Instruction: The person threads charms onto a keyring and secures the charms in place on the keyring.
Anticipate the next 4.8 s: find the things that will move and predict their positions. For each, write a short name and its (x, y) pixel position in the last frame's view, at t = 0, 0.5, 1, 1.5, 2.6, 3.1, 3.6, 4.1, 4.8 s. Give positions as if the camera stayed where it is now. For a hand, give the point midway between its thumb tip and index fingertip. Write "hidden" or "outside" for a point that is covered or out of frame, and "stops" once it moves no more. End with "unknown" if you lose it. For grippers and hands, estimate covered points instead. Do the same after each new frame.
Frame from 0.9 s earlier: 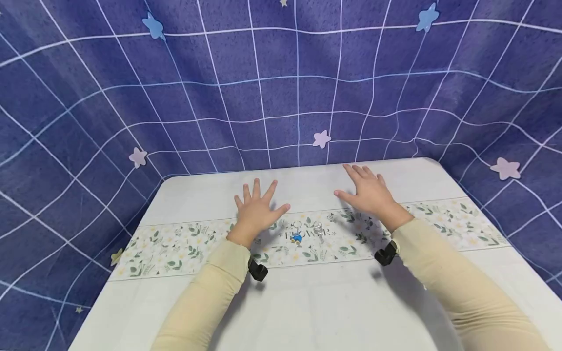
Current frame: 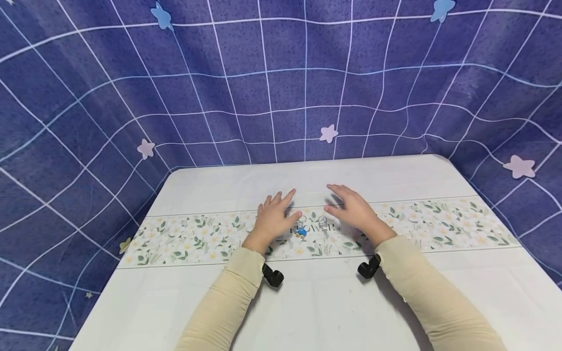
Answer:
keyring with blue charm: (301, 230) (301, 230) (301, 230) (302, 231) (297, 214) (298, 204) stops
small silver key charm: (324, 226) (324, 226) (324, 226) (323, 225) (317, 206) (316, 202) (317, 204) (318, 206) (317, 209)
left hand: (292, 201) (296, 212) (297, 219) (295, 223) (292, 208) (292, 196) (292, 194) (294, 194) (297, 196)
right hand: (320, 196) (314, 215) (316, 221) (316, 220) (312, 199) (310, 192) (309, 191) (305, 193) (303, 196)

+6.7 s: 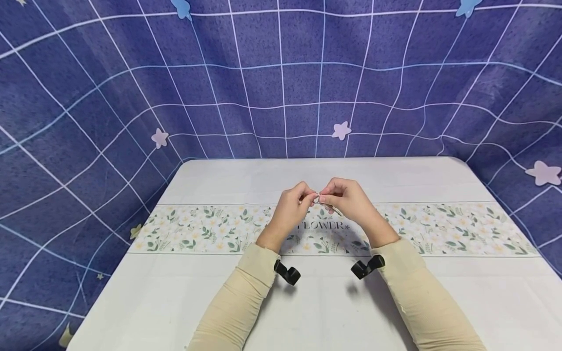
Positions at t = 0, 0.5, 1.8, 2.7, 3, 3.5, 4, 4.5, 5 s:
small silver key charm: (330, 207) (334, 206) (326, 202) (322, 197) (322, 194) (323, 194) (325, 190) stops

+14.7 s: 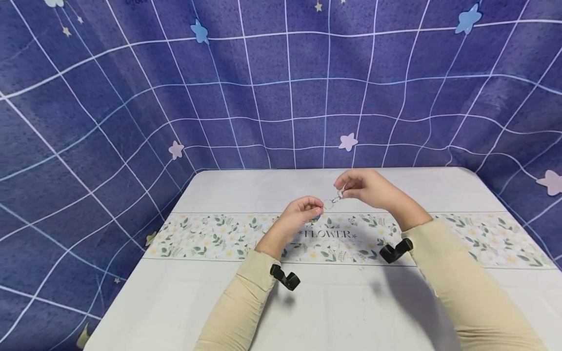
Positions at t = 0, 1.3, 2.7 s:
keyring with blue charm: (319, 214) (331, 243) (332, 243)
small silver key charm: (338, 196) (330, 208) (328, 216)
left hand: (316, 208) (324, 239) (324, 239)
right hand: (333, 191) (321, 193) (320, 207)

